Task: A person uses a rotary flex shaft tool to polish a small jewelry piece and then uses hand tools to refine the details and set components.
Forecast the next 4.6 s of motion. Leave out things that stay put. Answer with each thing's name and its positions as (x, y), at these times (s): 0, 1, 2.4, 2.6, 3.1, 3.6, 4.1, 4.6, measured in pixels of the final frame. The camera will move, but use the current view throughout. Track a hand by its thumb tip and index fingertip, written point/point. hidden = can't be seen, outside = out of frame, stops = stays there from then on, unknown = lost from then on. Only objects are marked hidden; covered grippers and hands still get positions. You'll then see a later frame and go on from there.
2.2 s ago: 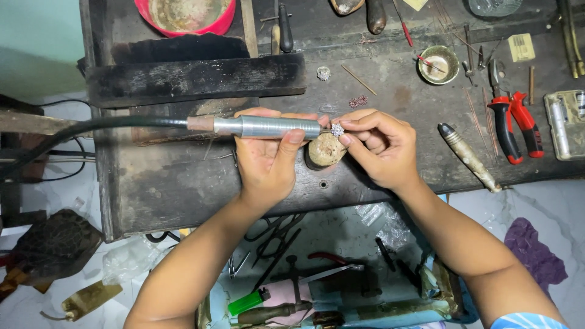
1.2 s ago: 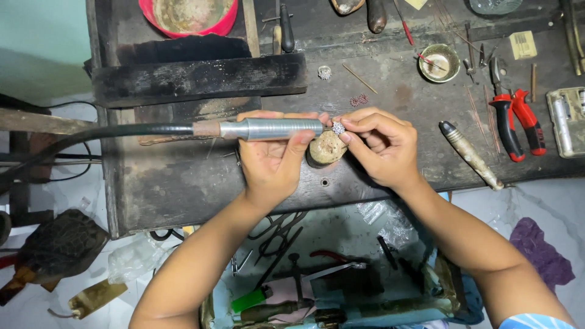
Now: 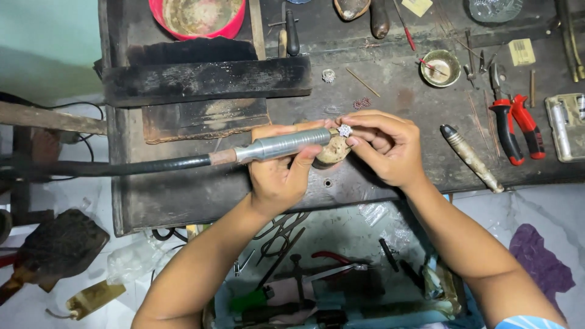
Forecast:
silver rotary flex shaft handpiece: (283, 144) (288, 148) (298, 154) (302, 151) (267, 163) (284, 189) stops
silver flower cluster ring: (345, 131) (342, 134) (343, 133) (343, 133) (366, 151) (369, 174) (368, 172) (366, 167)
left hand: (323, 147)/(297, 131) (328, 147)/(301, 132) (337, 149)/(310, 133) (340, 149)/(315, 134) (300, 173)/(298, 151) (314, 200)/(319, 166) (317, 201)/(312, 166) (314, 195)/(313, 162)
right hand: (348, 134)/(345, 120) (339, 136)/(341, 130) (342, 134)/(343, 131) (343, 135)/(345, 131) (368, 156)/(372, 146) (370, 181)/(375, 169) (369, 180)/(375, 168) (366, 175)/(377, 158)

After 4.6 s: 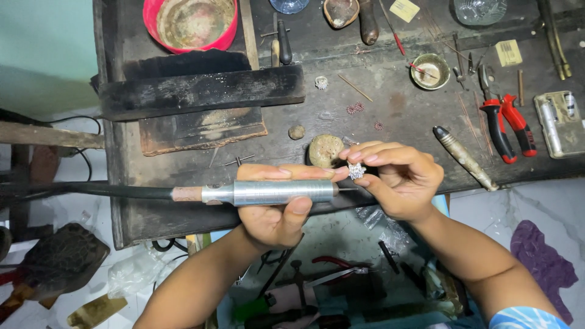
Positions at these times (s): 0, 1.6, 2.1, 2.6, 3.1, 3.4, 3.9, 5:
silver rotary flex shaft handpiece: (272, 193) (269, 174) (267, 170) (265, 171) (267, 170) (266, 172) (275, 181) (277, 180)
silver flower cluster ring: (356, 171) hidden (424, 102) (327, 138) (325, 144) (325, 145) (327, 147) (328, 149)
left hand: (304, 199)/(303, 167) (296, 174)/(279, 157) (292, 166)/(275, 152) (295, 165)/(273, 153) (300, 167)/(280, 153) (296, 166)/(273, 153) (308, 175)/(284, 161) (312, 170)/(287, 159)

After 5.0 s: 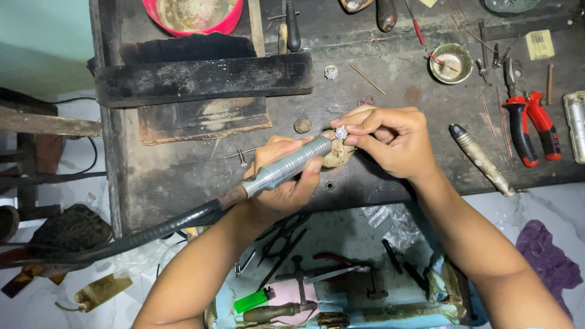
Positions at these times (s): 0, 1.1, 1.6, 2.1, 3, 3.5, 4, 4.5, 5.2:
silver rotary flex shaft handpiece: (287, 166) (278, 154) (283, 159) (287, 156) (278, 152) (282, 155) (289, 154) (280, 154) (290, 164)
left hand: (324, 157)/(298, 145) (312, 149)/(296, 139) (319, 153)/(298, 140) (327, 150)/(304, 139) (313, 146)/(301, 137) (318, 146)/(301, 137) (330, 146)/(312, 138) (317, 146)/(302, 133) (327, 156)/(306, 145)

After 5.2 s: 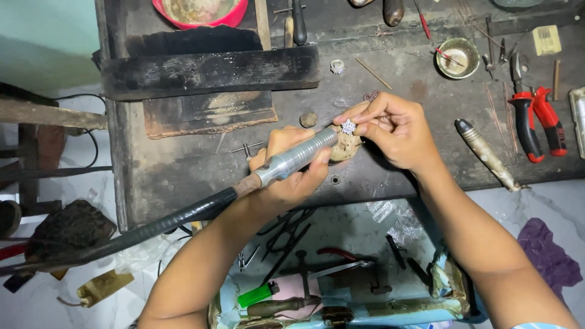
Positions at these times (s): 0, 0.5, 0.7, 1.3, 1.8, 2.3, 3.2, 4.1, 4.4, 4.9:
silver rotary flex shaft handpiece: (295, 158) (310, 160) (322, 166) (268, 128) (275, 132) (280, 125) (263, 113) (269, 116) (259, 128) (224, 179)
silver flower cluster ring: (348, 126) (347, 126) (345, 128) (364, 124) (383, 169) (379, 172) (380, 178) (384, 178) (405, 118) (376, 113)
left hand: (333, 150)/(312, 139) (342, 153)/(324, 138) (347, 157)/(334, 135) (292, 124)/(290, 122) (303, 130)/(298, 122) (306, 125)/(301, 115) (274, 105)/(294, 118) (268, 112)/(292, 127) (256, 127)/(283, 138) (233, 195)/(241, 194)
right hand: (356, 128)/(360, 126) (355, 128)/(359, 126) (352, 129)/(355, 127) (368, 126)/(377, 118) (388, 176)/(412, 155) (381, 181)/(408, 158) (381, 186)/(413, 146) (384, 187)/(414, 145) (396, 129)/(413, 101) (371, 120)/(379, 101)

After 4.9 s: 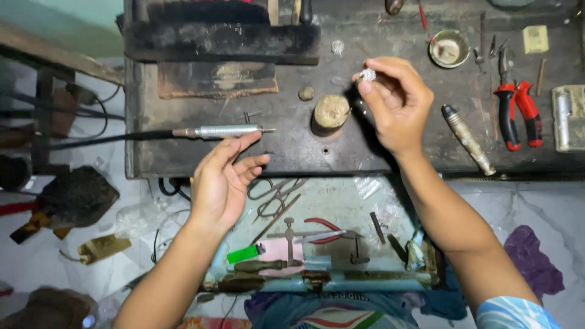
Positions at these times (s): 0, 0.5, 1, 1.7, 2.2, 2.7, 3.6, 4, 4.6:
silver flower cluster ring: (367, 75) (366, 76) (375, 75) (381, 61) hidden hidden (321, 94) stops
small flat olive-brown block: hidden hidden hidden hidden hidden hidden (339, 98) (334, 93) (304, 87)
left hand: (232, 143)/(239, 144) (295, 216)/(294, 206) (261, 198)/(257, 186) (297, 187)/(298, 175) (195, 174)/(201, 173) (359, 242)/(367, 236) (323, 120)/(326, 113) (307, 87)/(326, 88) (312, 98)/(313, 84)
right hand: (362, 81)/(370, 63) (359, 88)/(368, 70) (366, 84)/(375, 63) (372, 76)/(384, 50) unknown

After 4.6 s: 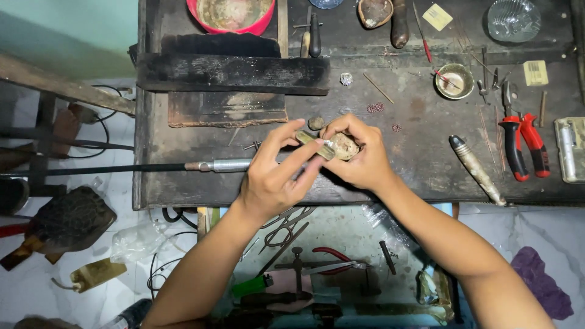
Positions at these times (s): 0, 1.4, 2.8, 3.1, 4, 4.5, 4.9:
small flat olive-brown block: (314, 144) (315, 146) (298, 133) (311, 130) (325, 134) (314, 128) (334, 151)
left hand: (322, 154)/(324, 142) (328, 156)/(319, 143) (319, 147)/(304, 122) (328, 145)/(315, 127) (341, 150)/(333, 131) (336, 147)/(329, 133) (337, 157)/(331, 145)
right hand: (313, 159)/(328, 139) (314, 151)/(331, 141) (316, 152)/(328, 142) (314, 154)/(331, 139) (319, 150)/(337, 123) stops

